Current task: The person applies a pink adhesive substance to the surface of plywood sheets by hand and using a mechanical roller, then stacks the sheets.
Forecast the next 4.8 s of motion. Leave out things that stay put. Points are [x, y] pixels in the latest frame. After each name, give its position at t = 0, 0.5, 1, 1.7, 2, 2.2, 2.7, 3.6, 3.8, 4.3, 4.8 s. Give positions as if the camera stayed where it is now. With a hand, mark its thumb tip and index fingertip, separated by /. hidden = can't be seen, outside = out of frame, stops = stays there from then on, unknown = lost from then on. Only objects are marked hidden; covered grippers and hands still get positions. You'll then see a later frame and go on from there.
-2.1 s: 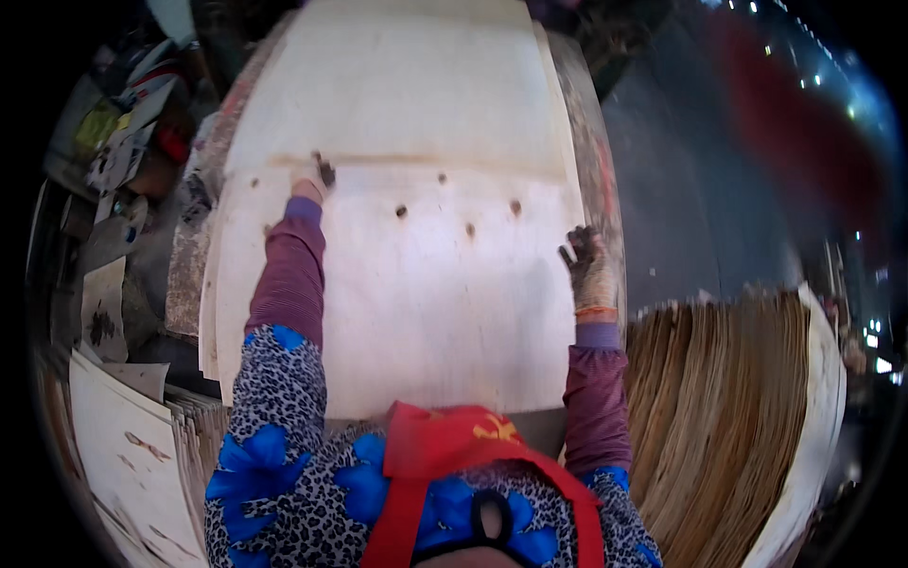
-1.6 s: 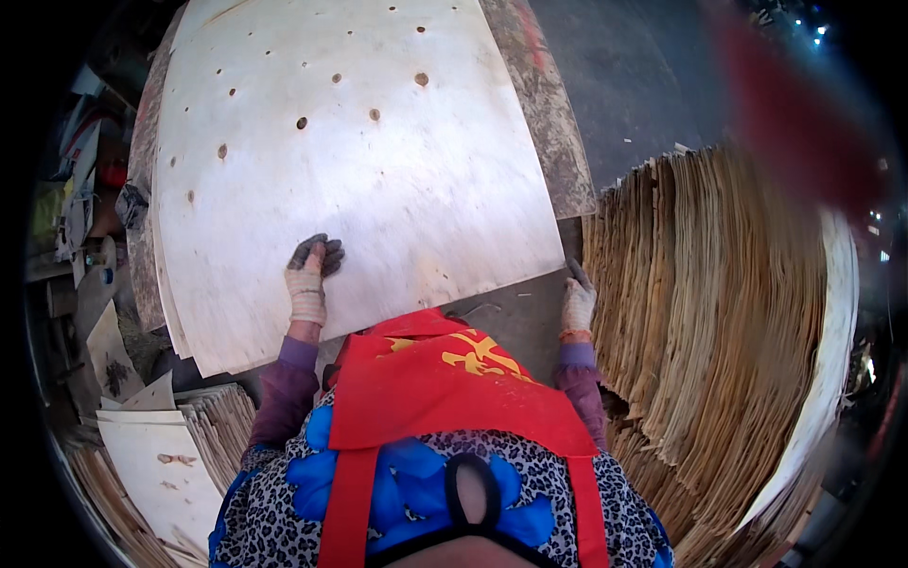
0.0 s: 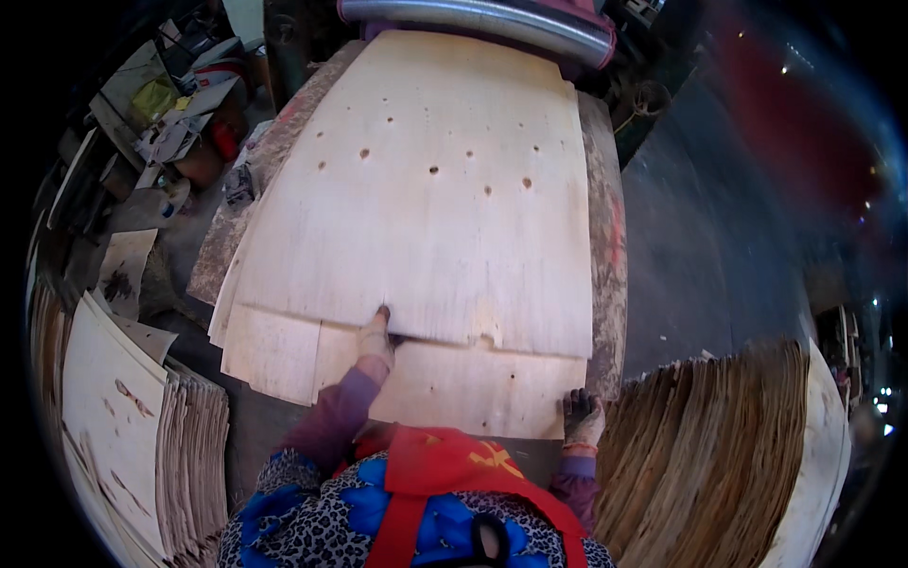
pale veneer sheet with dark round knots: [430, 177] [461, 162] [398, 91] hidden hidden hidden hidden hidden hidden hidden hidden
cream veneer sheet with tiny knots: [461, 388] [461, 388] [458, 266] [434, 223] [421, 247] [421, 247] [421, 247] [421, 247] [421, 247] [421, 247] [414, 235]
narrow veneer strip: [272, 351] [272, 351] [272, 351] [272, 351] [272, 351] [299, 214] [295, 181] [389, 101] [409, 88] hidden hidden
left hand: [384, 306]/[388, 304] [418, 186]/[424, 190] [396, 373]/[395, 394] [388, 357]/[398, 364] [307, 342]/[281, 328] [277, 330]/[245, 321] [269, 336]/[240, 331] [355, 157]/[350, 167] [388, 179]/[382, 174] [362, 393]/[366, 390] [362, 377]/[381, 394]
right hand: [597, 396]/[590, 394] [575, 446]/[586, 436] [572, 434]/[578, 435] [604, 377]/[599, 373] [609, 381]/[629, 380] [454, 335]/[453, 318] [299, 283]/[301, 285] [499, 321]/[494, 317] [577, 375]/[579, 368] [583, 417]/[596, 409] [625, 377]/[622, 374]

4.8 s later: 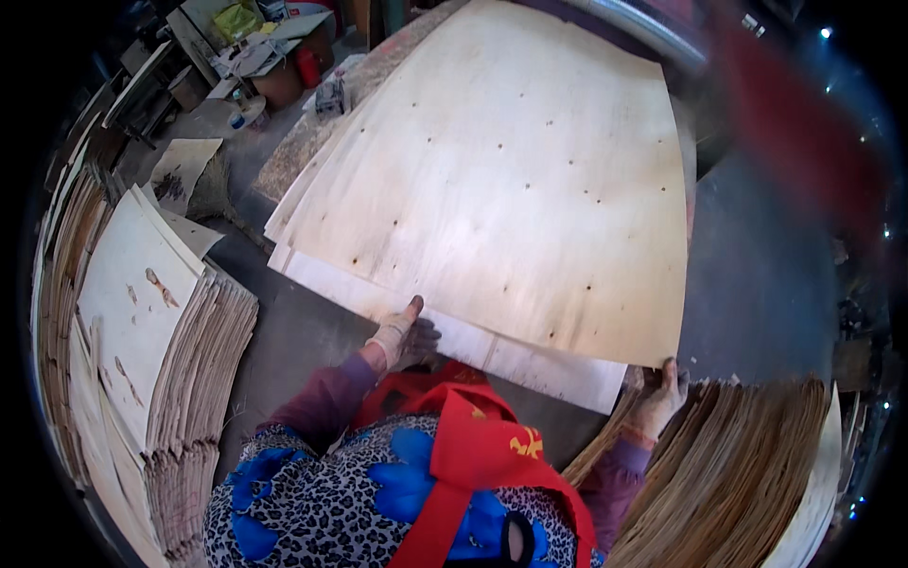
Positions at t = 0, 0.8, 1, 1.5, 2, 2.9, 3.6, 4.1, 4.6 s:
cream veneer sheet with tiny knots: [497, 185] [512, 141] [520, 119] [515, 96] hidden hidden hidden hidden hidden
white veneer sheet with a thin seam: [490, 355] [490, 355] [490, 355] [490, 355] [504, 219] [515, 138] [521, 121] [478, 44] hidden
veneer sheet with bold brown stripes: hidden hidden hidden hidden hidden [464, 319] [464, 319] [507, 220] [515, 176]
left hand: [419, 300]/[430, 325] [437, 226]/[432, 227] [445, 194]/[442, 196] [508, 137]/[511, 140] [441, 303]/[442, 315] [409, 235]/[408, 244] [445, 131]/[449, 135] [452, 238]/[456, 237] [411, 296]/[421, 310]
right hand: [675, 361]/[672, 359] [642, 333]/[637, 331] [645, 314]/[638, 314] [622, 429]/[632, 424] [619, 407]/[624, 412] [632, 335]/[623, 331] [621, 397]/[624, 390] [574, 399]/[594, 397] [620, 383]/[616, 370]

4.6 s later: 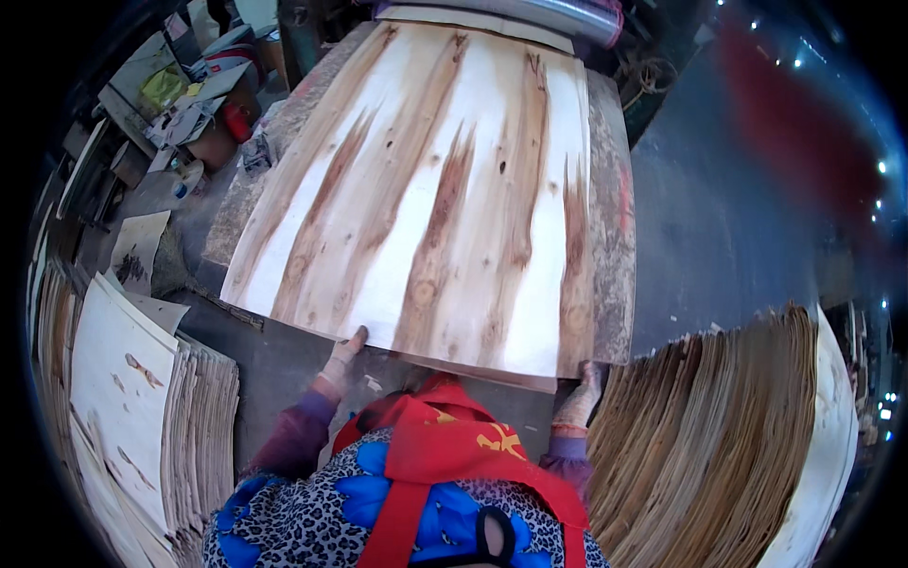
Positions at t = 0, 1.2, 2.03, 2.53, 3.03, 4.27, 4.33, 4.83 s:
veneer sheet with bold brown stripes: [433, 192] [460, 111] [479, 20] hidden hidden hidden hidden hidden
veneer sheet with brown streaks: [490, 378] [490, 378] [443, 196] [441, 160] [449, 124] hidden hidden hidden
veneer sheet with brown streaks: hidden hidden [493, 380] [493, 380] [493, 380] [435, 173] [435, 168] [430, 94]
left hand: [364, 331]/[379, 341] [437, 135]/[449, 136] [377, 323]/[402, 335] [413, 268]/[415, 274] [420, 148]/[428, 149] [412, 302]/[420, 308] [418, 295]/[425, 302] [440, 172]/[449, 176]
right hand: [588, 365]/[582, 353] [579, 399]/[590, 390] [604, 363]/[598, 351] [602, 300]/[593, 293] [600, 368]/[607, 360] [592, 327]/[590, 322] [597, 318]/[593, 312] [603, 349]/[606, 344]

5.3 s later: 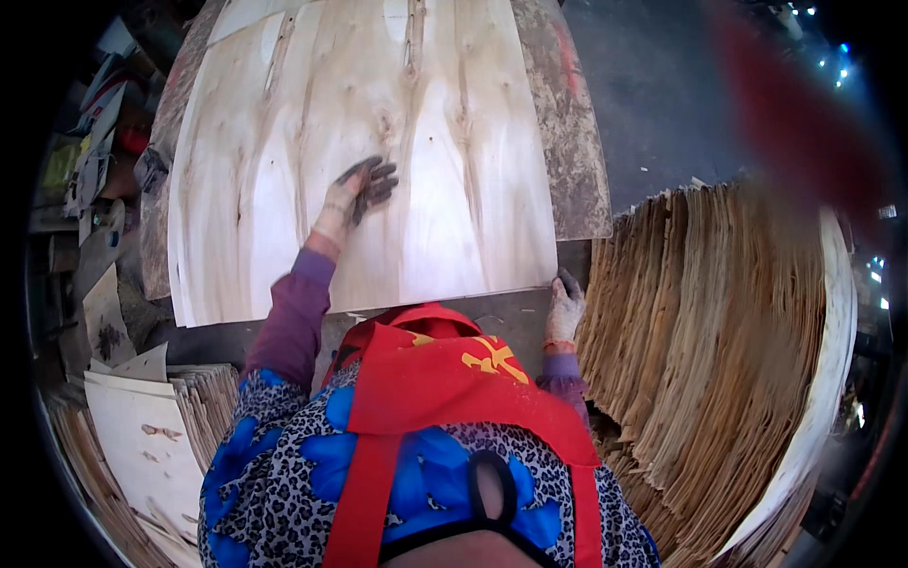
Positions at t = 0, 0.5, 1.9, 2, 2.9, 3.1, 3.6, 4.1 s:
veneer sheet with two long dark streaks: [369, 149] [348, 101] [343, 112] [339, 112] [334, 106] [351, 101] [300, 112] [310, 104]
left hand: [361, 168]/[380, 159] [337, 286]/[371, 295] [343, 280]/[352, 284] [341, 277]/[345, 284] [343, 266]/[346, 270] [357, 271]/[364, 274] [303, 290]/[311, 298] [263, 263]/[271, 268]
right hand: [555, 282]/[562, 271] [575, 260]/[571, 237] [557, 276]/[540, 269] [547, 268]/[530, 264] [540, 293]/[531, 289] [536, 309]/[529, 305] [473, 267]/[488, 249] [437, 276]/[455, 246]

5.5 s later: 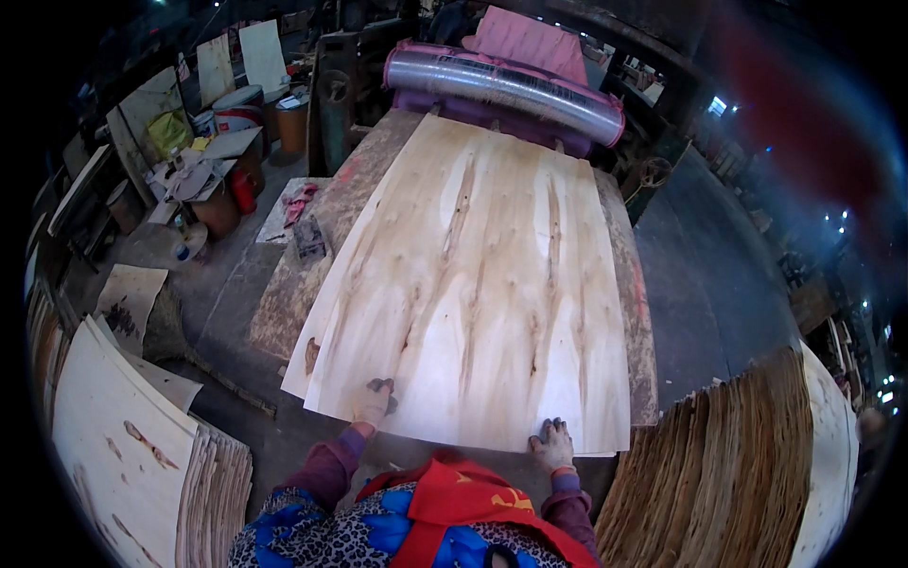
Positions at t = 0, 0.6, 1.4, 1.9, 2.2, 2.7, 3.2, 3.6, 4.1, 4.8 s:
left hand: [385, 386]/[386, 391] [388, 388]/[392, 390] [385, 389]/[391, 390] [385, 388]/[390, 390] [386, 388]/[390, 390] [386, 387]/[392, 387] [325, 259]/[312, 253] [323, 258]/[309, 244] [386, 308]/[367, 283] [393, 309]/[376, 287]

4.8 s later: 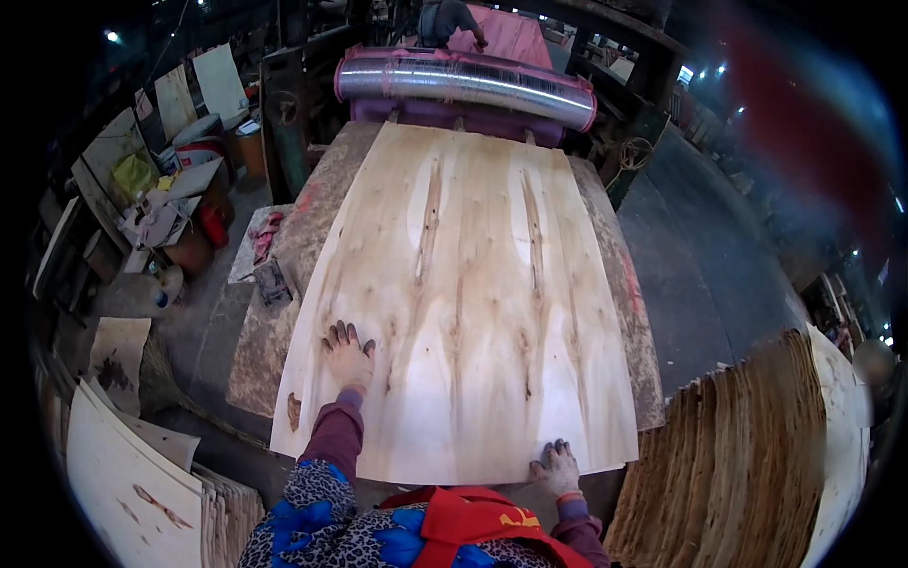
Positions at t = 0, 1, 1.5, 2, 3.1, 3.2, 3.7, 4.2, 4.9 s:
right hand: [534, 465]/[550, 446] [533, 467]/[551, 447] [532, 467]/[550, 447] [534, 467]/[553, 446] [536, 466]/[553, 447] [536, 466]/[553, 446] [537, 468]/[555, 447] [483, 400]/[485, 393] [397, 372]/[409, 351]

